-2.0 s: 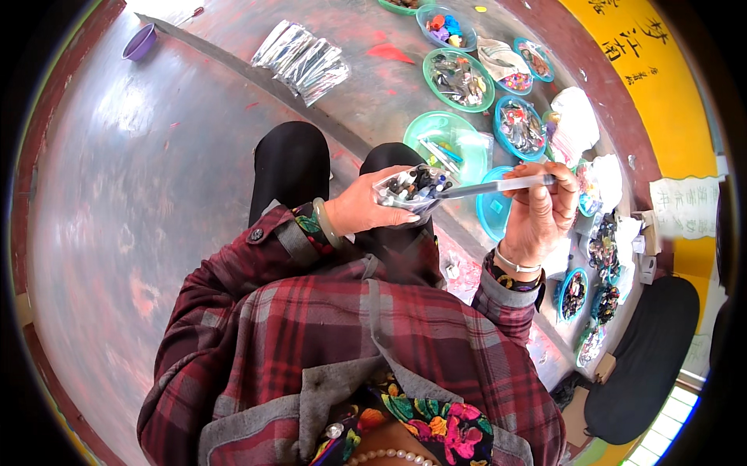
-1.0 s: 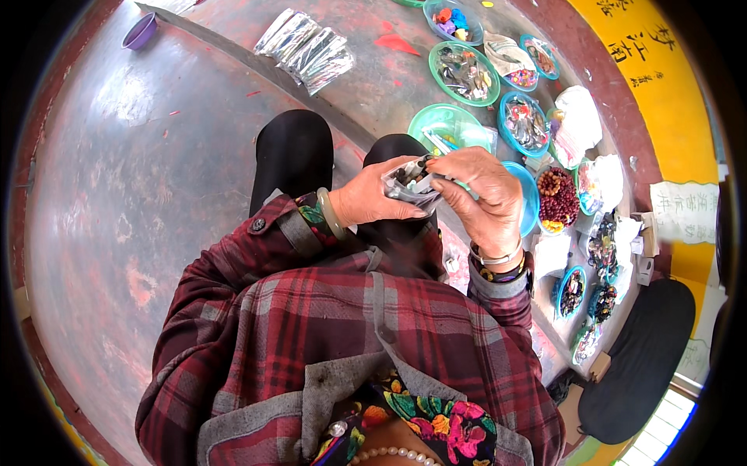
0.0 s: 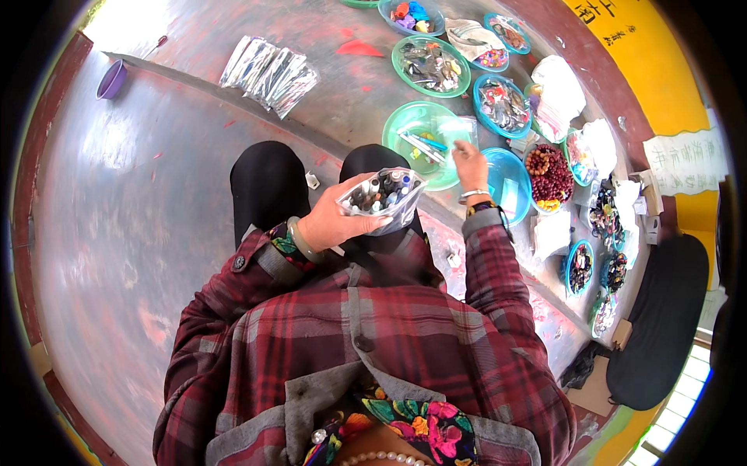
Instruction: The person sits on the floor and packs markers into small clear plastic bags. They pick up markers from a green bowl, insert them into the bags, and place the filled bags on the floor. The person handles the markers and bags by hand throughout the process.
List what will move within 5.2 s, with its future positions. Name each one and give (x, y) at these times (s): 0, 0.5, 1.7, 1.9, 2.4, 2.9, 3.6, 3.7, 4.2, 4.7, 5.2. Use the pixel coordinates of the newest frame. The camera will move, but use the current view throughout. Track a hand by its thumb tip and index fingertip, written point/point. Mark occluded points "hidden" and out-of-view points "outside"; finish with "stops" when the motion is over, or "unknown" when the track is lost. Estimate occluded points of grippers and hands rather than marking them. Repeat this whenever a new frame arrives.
pale lilac-white marker: hidden (417, 148) (459, 187) (448, 189) (425, 192) (391, 195) (387, 199) (384, 202) hidden hidden hidden
left hand: (383, 223)/(386, 180) (382, 225)/(386, 179) (392, 235)/(397, 178) (391, 234)/(395, 177) (394, 234)/(398, 179) (390, 231)/(395, 177) (390, 227)/(392, 174) (388, 227)/(392, 175) (388, 220)/(390, 172) (387, 219)/(387, 171) (375, 212)/(380, 163)
right hand: (452, 150)/(455, 143) (434, 159)/(433, 158) (526, 172)/(515, 153) (501, 170)/(494, 155) (458, 173)/(454, 157) (395, 203)/(392, 184) (400, 206)/(398, 190) (396, 207)/(394, 195) (393, 212)/(389, 199) (393, 207)/(386, 190) (396, 210)/(396, 168)

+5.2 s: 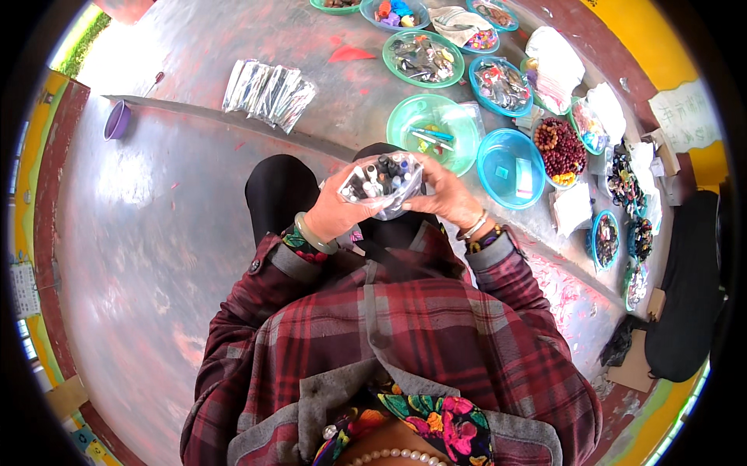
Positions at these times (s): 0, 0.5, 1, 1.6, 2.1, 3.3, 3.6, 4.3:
clear plastic bag of markers: (383, 184) (385, 179) (386, 186) (385, 188) (384, 187) (391, 189) (387, 190) (369, 206)
white marker in clear sleeve: (430, 140) (430, 140) (430, 140) (430, 140) (421, 139) (477, 145) (458, 157) (420, 162)
left hand: (383, 207)/(381, 160) (390, 194)/(384, 153) (386, 205)/(378, 164) (388, 212)/(381, 172) (389, 212)/(383, 174) (393, 210)/(388, 171) (386, 209)/(383, 170) (368, 222)/(367, 181)
right hand: (404, 203)/(399, 162) (394, 200)/(391, 170) (408, 206)/(398, 186) (439, 149)/(441, 147) (435, 147)/(436, 145) (478, 146)/(466, 140) (463, 148)/(452, 145) (426, 169)/(418, 150)

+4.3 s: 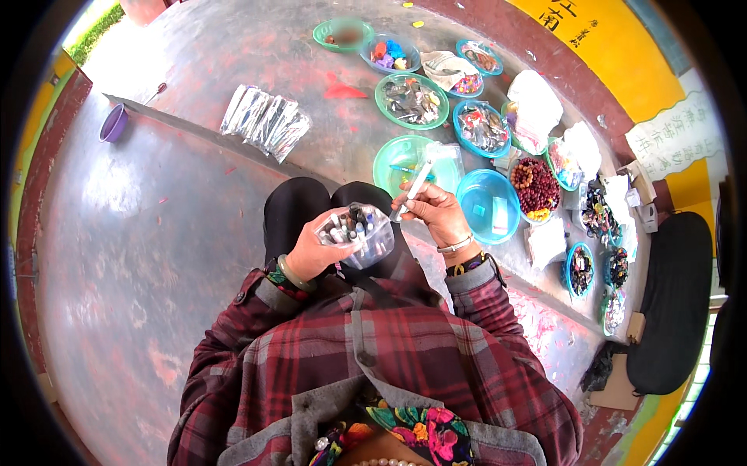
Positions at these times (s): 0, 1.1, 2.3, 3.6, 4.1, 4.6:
clear plastic bag of markers: (358, 233) (318, 259) (303, 253) stops
white marker in clear sleeve: (416, 188) (252, 206) (261, 189) (246, 210) (221, 212) (221, 210)
left hand: (356, 248)/(357, 211) (298, 274)/(301, 237) (277, 202)/(292, 196) (265, 204)/(293, 200) (270, 206)/(284, 196) (264, 207)/(275, 194)
right hand: (410, 203)/(403, 186) (382, 191)/(367, 180) (376, 187)/(372, 173) (360, 199)/(355, 200) (363, 201)/(358, 198) (362, 199)/(360, 196)

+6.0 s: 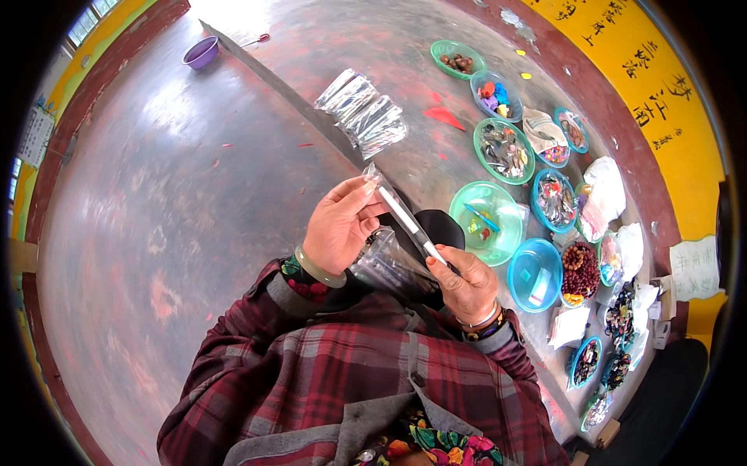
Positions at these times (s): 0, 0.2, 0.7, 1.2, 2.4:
white marker in clear sleeve: (406, 220) (402, 216) (420, 225) (427, 242) (475, 215)
left hand: (362, 186)/(378, 180) (361, 180)/(376, 176) (409, 211)/(421, 203) (433, 226)/(443, 226) (420, 197)/(427, 190)
right hand: (430, 268)/(431, 260) (436, 265)/(430, 255) (442, 234)/(450, 195) (464, 213)/(458, 211) (553, 209)/(530, 215)

